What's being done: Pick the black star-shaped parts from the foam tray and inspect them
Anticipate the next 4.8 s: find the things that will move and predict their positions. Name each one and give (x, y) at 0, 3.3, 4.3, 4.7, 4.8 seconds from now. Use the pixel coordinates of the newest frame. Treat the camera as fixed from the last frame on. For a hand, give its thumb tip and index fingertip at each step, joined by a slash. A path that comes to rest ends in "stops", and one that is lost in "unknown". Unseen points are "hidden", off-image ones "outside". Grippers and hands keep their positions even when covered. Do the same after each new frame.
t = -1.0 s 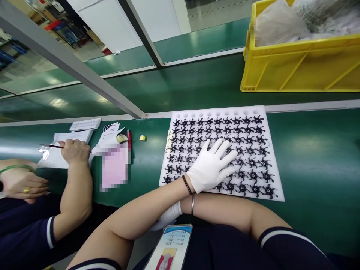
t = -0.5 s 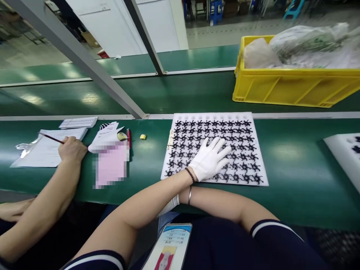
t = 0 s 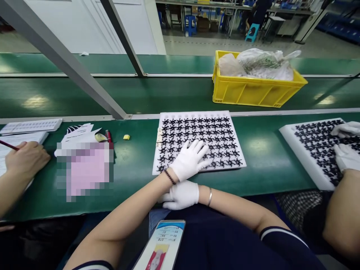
right hand: (163, 207)/(159, 201) (210, 154)/(213, 143) (187, 151)/(187, 147) stops

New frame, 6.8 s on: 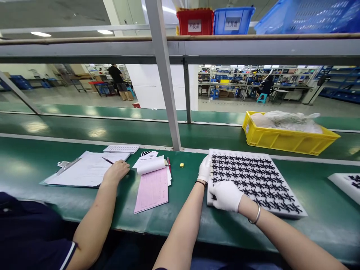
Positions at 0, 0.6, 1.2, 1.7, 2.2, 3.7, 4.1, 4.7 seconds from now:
black star-shaped part: (214, 197) (215, 196) (213, 193) (239, 169) (240, 177) (239, 184) (241, 184) (249, 185)
right hand: (214, 199)/(215, 195) (214, 200)/(215, 193) (215, 187)/(219, 190) (245, 164)/(241, 169) (253, 174)/(245, 171) (242, 184)/(236, 174) (246, 186)/(242, 178) (255, 184)/(247, 179)

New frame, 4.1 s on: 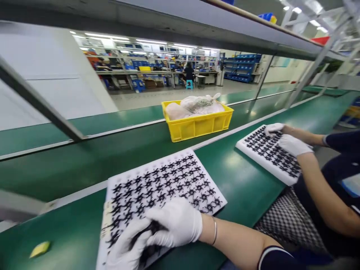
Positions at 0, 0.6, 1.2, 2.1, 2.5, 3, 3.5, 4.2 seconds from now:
black star-shaped part: (150, 229) (155, 230) (148, 236) (152, 231) (150, 237) (147, 231) (151, 227) (150, 246)
left hand: (144, 229)/(147, 225) (150, 241)/(151, 228) (144, 243)/(144, 229) (160, 234)/(156, 215) (159, 234)/(151, 224) (153, 229)/(152, 218) (156, 233)/(148, 213) (159, 260)/(154, 213)
right hand: (140, 251)/(148, 220) (146, 248)/(148, 226) (153, 242)/(147, 222) (158, 212)/(153, 208) (156, 219)/(146, 222) (152, 226)/(151, 216) (152, 227)/(154, 219) (152, 240)/(158, 238)

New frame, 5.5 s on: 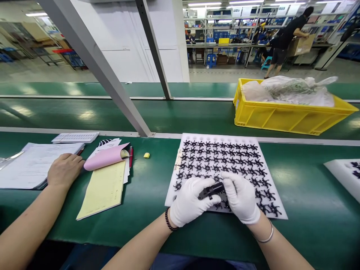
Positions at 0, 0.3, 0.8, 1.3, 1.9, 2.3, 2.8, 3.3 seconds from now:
black star-shaped part: (213, 190) (206, 189) (207, 188) (212, 181) (213, 179) (208, 180) (207, 181) (207, 183)
left hand: (222, 198)/(217, 183) (217, 193)/(211, 175) (216, 194)/(214, 180) (214, 189)/(209, 167) (211, 182)/(208, 167) (210, 183)/(207, 167) (209, 182)/(205, 170) (209, 184)/(203, 173)
right hand: (226, 180)/(222, 176) (217, 183)/(212, 180) (218, 183)/(212, 175) (217, 184)/(216, 175) (216, 185)/(217, 178) (215, 185)/(215, 182) (215, 188)/(213, 185) (215, 192)/(213, 183)

